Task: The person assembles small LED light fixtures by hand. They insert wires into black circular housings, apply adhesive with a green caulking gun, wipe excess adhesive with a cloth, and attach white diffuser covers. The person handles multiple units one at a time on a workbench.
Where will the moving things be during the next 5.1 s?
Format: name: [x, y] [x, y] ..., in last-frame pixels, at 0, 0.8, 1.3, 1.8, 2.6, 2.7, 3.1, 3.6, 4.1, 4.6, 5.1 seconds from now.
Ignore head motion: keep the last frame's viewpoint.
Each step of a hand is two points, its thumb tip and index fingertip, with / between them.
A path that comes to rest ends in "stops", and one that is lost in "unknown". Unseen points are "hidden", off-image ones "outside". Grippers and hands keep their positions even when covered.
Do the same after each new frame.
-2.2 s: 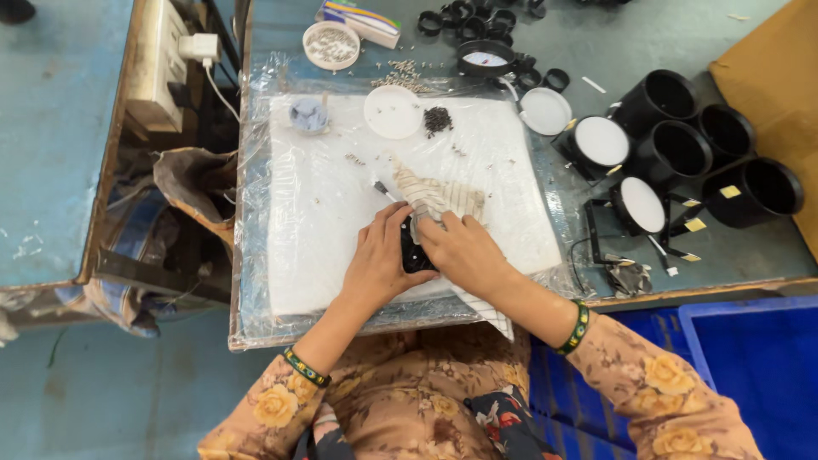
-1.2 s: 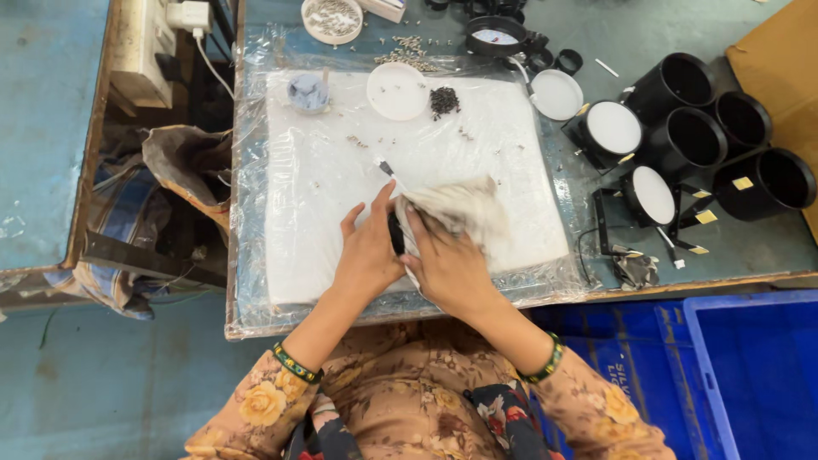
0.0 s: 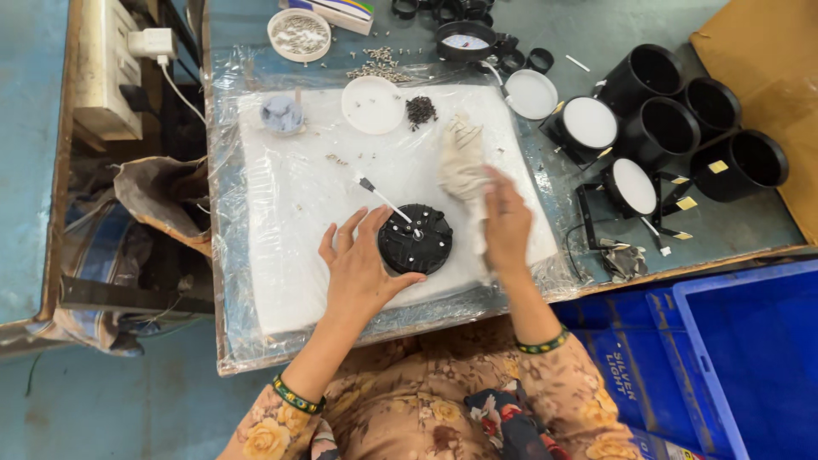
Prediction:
black round LED housing: [415, 239] [455, 238] [447, 240] [450, 242] [431, 248] stops
striped white cloth: [467, 179] [500, 227] [497, 217] [521, 250] [526, 235] [550, 213] [546, 312] [501, 272] [555, 263] [544, 267] [551, 278]
left hand: [425, 283]/[381, 212] [455, 264]/[438, 212] [448, 270]/[438, 220] [442, 271]/[430, 218] [522, 282]/[517, 220] [533, 257]/[528, 204] [499, 210]/[492, 238] [476, 179]/[505, 191] [584, 342]/[556, 226] [528, 317]/[547, 282] [449, 249]/[514, 214]
right hand: [488, 187]/[483, 169] [495, 241]/[503, 229] [483, 247]/[475, 224] [532, 261]/[516, 239] [546, 254]/[532, 221] [539, 277]/[511, 228] [559, 325]/[507, 261] [645, 294]/[587, 253] [578, 267]/[563, 216] [580, 229]/[551, 239] [561, 283]/[543, 265]

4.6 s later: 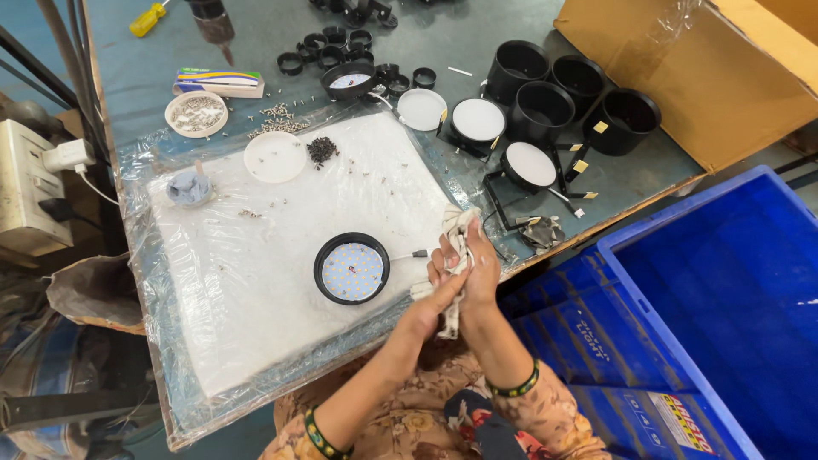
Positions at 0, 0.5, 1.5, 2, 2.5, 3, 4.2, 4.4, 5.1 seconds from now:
striped white cloth: [452, 262] [465, 271] [474, 228] [438, 237] [450, 240] [445, 245] [397, 267] [417, 269] [419, 313]
white round diffuser cover: [422, 109] [422, 109] [422, 109] [432, 119] [432, 103] [422, 183] [391, 225] [389, 241] [377, 247]
left hand: [431, 310]/[462, 275] [341, 267]/[403, 221] [423, 261]/[439, 258] [432, 146]/[421, 113] [427, 106]/[415, 98] [417, 181]/[405, 150] [367, 226]/[394, 197] [366, 225]/[399, 203] [361, 252]/[380, 208]
right hand: [480, 220]/[459, 236] [474, 273]/[462, 261] [475, 224]/[483, 203] [411, 244]/[417, 219] [415, 244]/[416, 220] [414, 246]/[416, 225] [393, 280]/[384, 260] [410, 285]/[396, 264] [409, 279]/[398, 268]

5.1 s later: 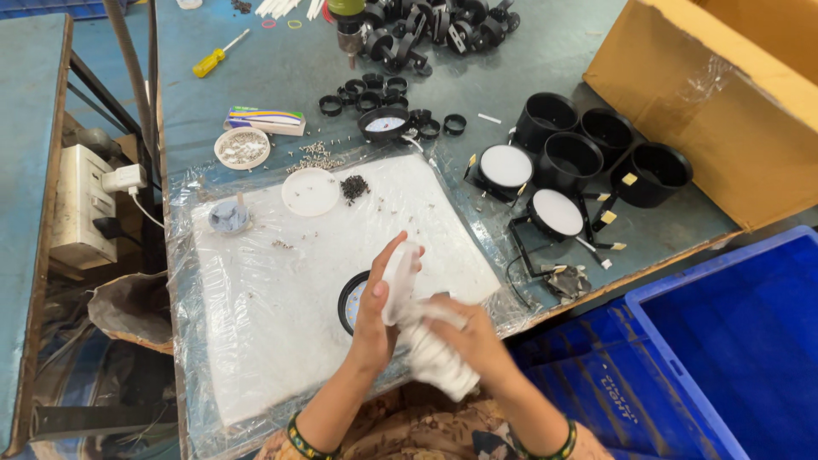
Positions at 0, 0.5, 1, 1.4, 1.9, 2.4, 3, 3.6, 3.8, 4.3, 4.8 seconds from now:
striped white cloth: [437, 351] [389, 335] [395, 342] [435, 314] [436, 354] [481, 330] [494, 233] stops
white round diffuser cover: [399, 281] [401, 275] [399, 287] [394, 300] [417, 297] [367, 285] [296, 292] [351, 310] [358, 311] [375, 317] [376, 315]
left hand: [383, 286]/[404, 240] [364, 268]/[408, 242] [367, 279]/[413, 250] [382, 278]/[413, 258] [415, 307]/[427, 264] [322, 263]/[380, 238] [264, 284]/[318, 250] [313, 281]/[386, 268] [321, 288]/[392, 272] [342, 299]/[404, 286] [430, 360]/[381, 277]
right hand: [428, 313]/[417, 301] [395, 340]/[382, 311] [404, 340]/[392, 309] [441, 314]/[417, 300] [427, 336]/[421, 314] [479, 308]/[477, 282] [416, 285]/[428, 244] [426, 298]/[425, 279] [395, 346]/[394, 303] [375, 364]/[374, 318] [431, 331]/[425, 315]

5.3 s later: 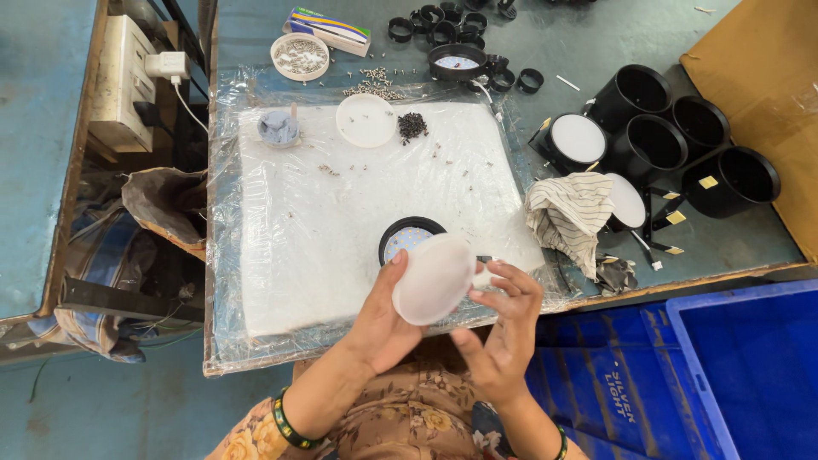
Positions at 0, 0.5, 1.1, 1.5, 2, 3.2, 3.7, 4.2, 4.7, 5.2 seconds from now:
striped white cloth: [569, 215] [569, 215] [569, 215] [569, 215] [569, 215] [551, 269] [511, 332] [513, 332] [512, 333] [496, 311]
white round diffuser cover: [433, 279] [445, 286] [444, 286] [444, 286] [413, 276] [414, 277] [429, 288] stops
left hand: [402, 252]/[455, 248] [405, 268]/[461, 263] [403, 269]/[464, 263] [401, 268]/[459, 264] [370, 247]/[438, 246] [373, 246]/[439, 242] [399, 269]/[455, 250] [409, 270]/[459, 264] [406, 270]/[458, 265] [393, 254]/[455, 254]
right hand: [454, 328]/[474, 291] [408, 334]/[444, 277] [411, 331]/[435, 289] [412, 331]/[437, 281] [542, 266]/[554, 270] [562, 230]/[576, 228] [438, 307]/[435, 289] [439, 311]/[434, 295] [434, 314]/[430, 294] [504, 272]/[506, 254]

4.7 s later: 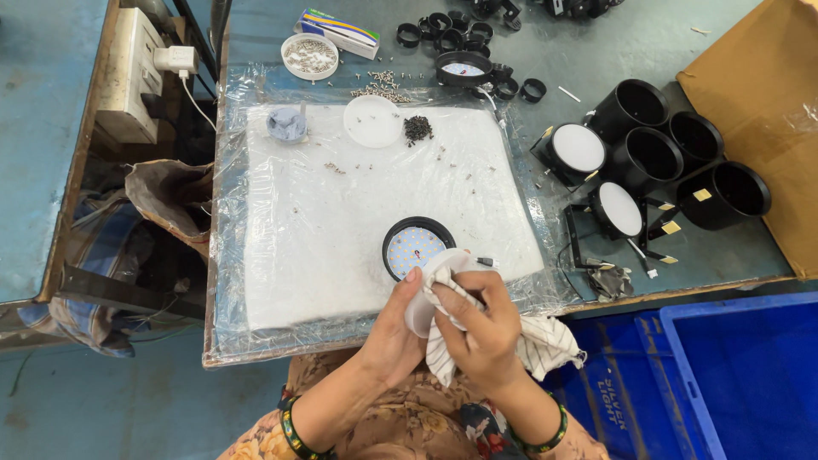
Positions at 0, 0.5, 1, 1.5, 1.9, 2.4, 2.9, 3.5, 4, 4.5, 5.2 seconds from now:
black round LED housing: [417, 247] [417, 247] [417, 247] [417, 247] [417, 247] [417, 247] [417, 247] [417, 247] [424, 236] [429, 238] [437, 236]
striped white cloth: [509, 335] [494, 315] [556, 165] [549, 168] stops
white round diffuser cover: [432, 291] [430, 287] [419, 286] [458, 294] [459, 285] [445, 261] [432, 228] [421, 246] [422, 248] [423, 250] [422, 256]
left hand: [409, 269]/[458, 268] [396, 253]/[456, 257] [404, 278]/[441, 250] [473, 336]/[451, 250] [452, 292]/[445, 251] [427, 288]/[415, 234] [403, 254]/[412, 212] [394, 278]/[406, 241] [398, 280]/[406, 241] [409, 273]/[405, 251] [403, 267]/[395, 238]
right hand: [435, 312]/[432, 292] [503, 276]/[506, 258] [521, 225]/[546, 204] [478, 341]/[479, 273] [447, 324]/[481, 252] [476, 280]/[470, 235] [444, 262]/[464, 215] [442, 280]/[447, 230] [444, 281]/[445, 229] [444, 264]/[443, 236] [440, 264]/[444, 235]

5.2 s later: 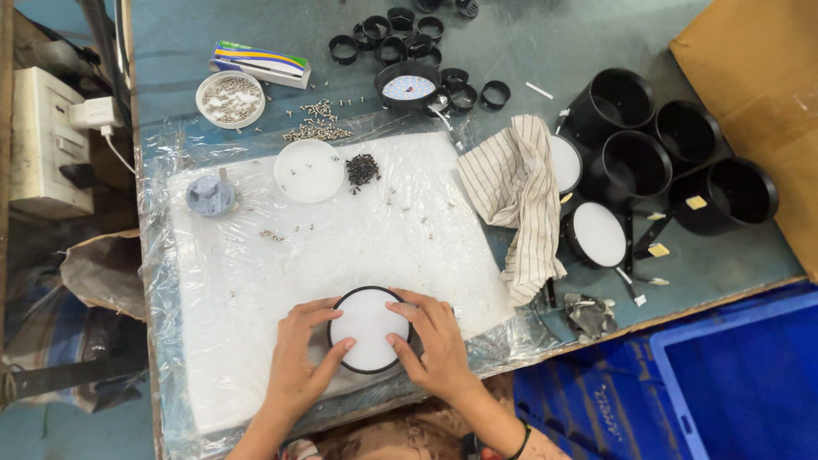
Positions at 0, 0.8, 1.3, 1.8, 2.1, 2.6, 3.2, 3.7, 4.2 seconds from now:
black round LED housing: [369, 331] [362, 358] [360, 377] [358, 375] [376, 360] [374, 345] [367, 348] [371, 349] [353, 364]
white round diffuser cover: [369, 328] [368, 345] hidden hidden hidden hidden hidden hidden hidden
left hand: [351, 341]/[338, 310] [358, 363]/[346, 307] [344, 369]/[343, 351] [363, 399]/[356, 357] [377, 388]/[385, 357] [372, 382]/[383, 351] [367, 379]/[378, 353] [369, 370]/[379, 346] [373, 380]/[388, 360]
right hand: [391, 336]/[391, 304] [386, 351]/[402, 313] [391, 362]/[392, 339] [400, 353]/[391, 330] [401, 351]/[396, 326] [401, 344]/[402, 320] [393, 343]/[398, 318] [410, 340]/[404, 320] [428, 275]/[424, 252]

